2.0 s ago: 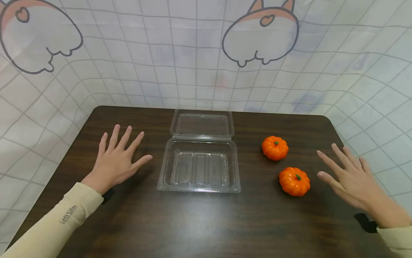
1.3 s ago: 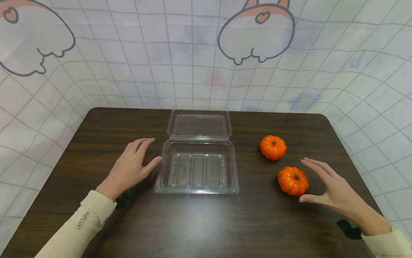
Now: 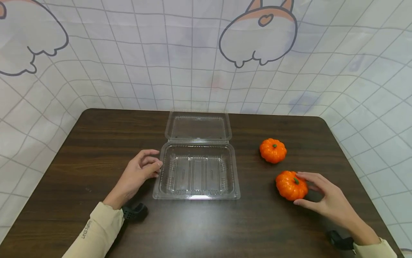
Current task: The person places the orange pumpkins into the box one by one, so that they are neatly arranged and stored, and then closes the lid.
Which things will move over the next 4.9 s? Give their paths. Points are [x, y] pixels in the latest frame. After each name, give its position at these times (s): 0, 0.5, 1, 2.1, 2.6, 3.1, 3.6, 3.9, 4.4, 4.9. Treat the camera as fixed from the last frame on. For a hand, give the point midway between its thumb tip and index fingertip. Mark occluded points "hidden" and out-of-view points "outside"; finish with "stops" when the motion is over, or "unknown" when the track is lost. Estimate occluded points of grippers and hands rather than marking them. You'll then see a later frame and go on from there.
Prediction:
small orange pumpkin: [292, 186] [286, 177] [271, 164] [223, 147] [205, 150] [195, 149] [189, 157] [187, 163] [186, 170] [186, 173]
right hand: [291, 186] [287, 178] [274, 167] [227, 150] [208, 151] [198, 150] [190, 157] [188, 161] [187, 167] [189, 166]

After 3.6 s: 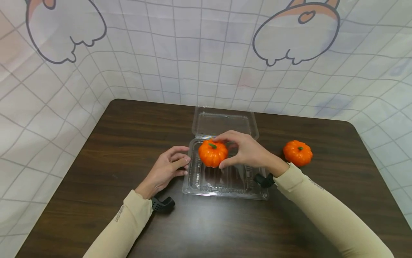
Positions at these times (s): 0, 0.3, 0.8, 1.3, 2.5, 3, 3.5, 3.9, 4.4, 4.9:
small orange pumpkin: [213, 153] [210, 159] [209, 166] stops
right hand: [215, 153] [212, 158] [211, 163] [213, 162] [272, 137] [298, 135] [311, 142] [311, 149] [305, 154] [301, 153]

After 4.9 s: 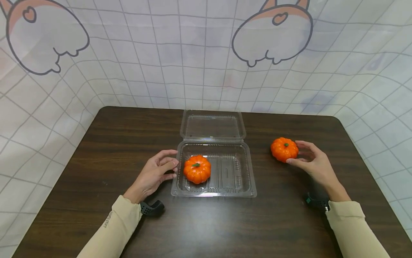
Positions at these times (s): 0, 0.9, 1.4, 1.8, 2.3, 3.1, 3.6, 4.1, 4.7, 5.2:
small orange pumpkin: [285, 150] [285, 152] [287, 152] [286, 148] [279, 145] [264, 146] [251, 151] [241, 156] [233, 161] [228, 163]
right hand: [288, 150] [289, 149] [291, 150] [290, 147] [284, 145] [269, 146] [257, 149] [247, 154] [238, 158] [232, 161]

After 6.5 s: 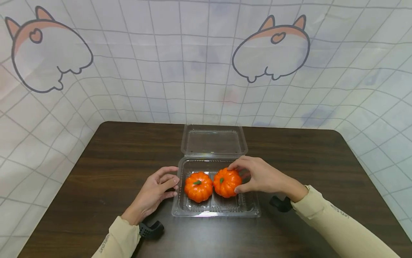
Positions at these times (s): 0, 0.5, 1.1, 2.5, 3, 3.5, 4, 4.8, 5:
right hand: [230, 178] [229, 177] [231, 175] [257, 135] [256, 134] [251, 135] [247, 136] [241, 138] [240, 138]

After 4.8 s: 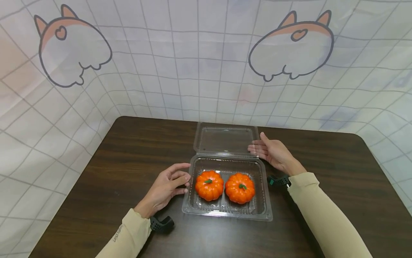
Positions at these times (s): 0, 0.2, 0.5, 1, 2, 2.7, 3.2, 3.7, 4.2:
clear plastic hinged box lid: [227, 139] [227, 139] [227, 139] [229, 134] [231, 130] [232, 130] [233, 135] [232, 139] [233, 147]
right hand: [254, 138] [253, 138] [254, 137] [256, 133] [260, 125] [264, 120] [265, 119] [261, 126] [265, 142]

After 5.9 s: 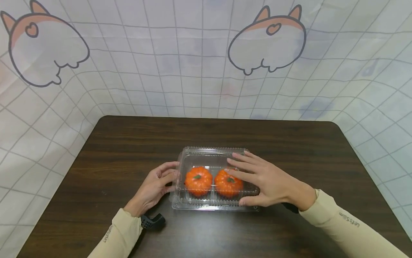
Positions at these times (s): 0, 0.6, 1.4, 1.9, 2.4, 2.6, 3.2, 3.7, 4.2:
left hand: [180, 167] [180, 167] [179, 193] [179, 202] stops
right hand: [231, 184] [230, 190] [229, 191] [241, 188] [265, 188] [261, 199] [252, 206] [250, 205] unknown

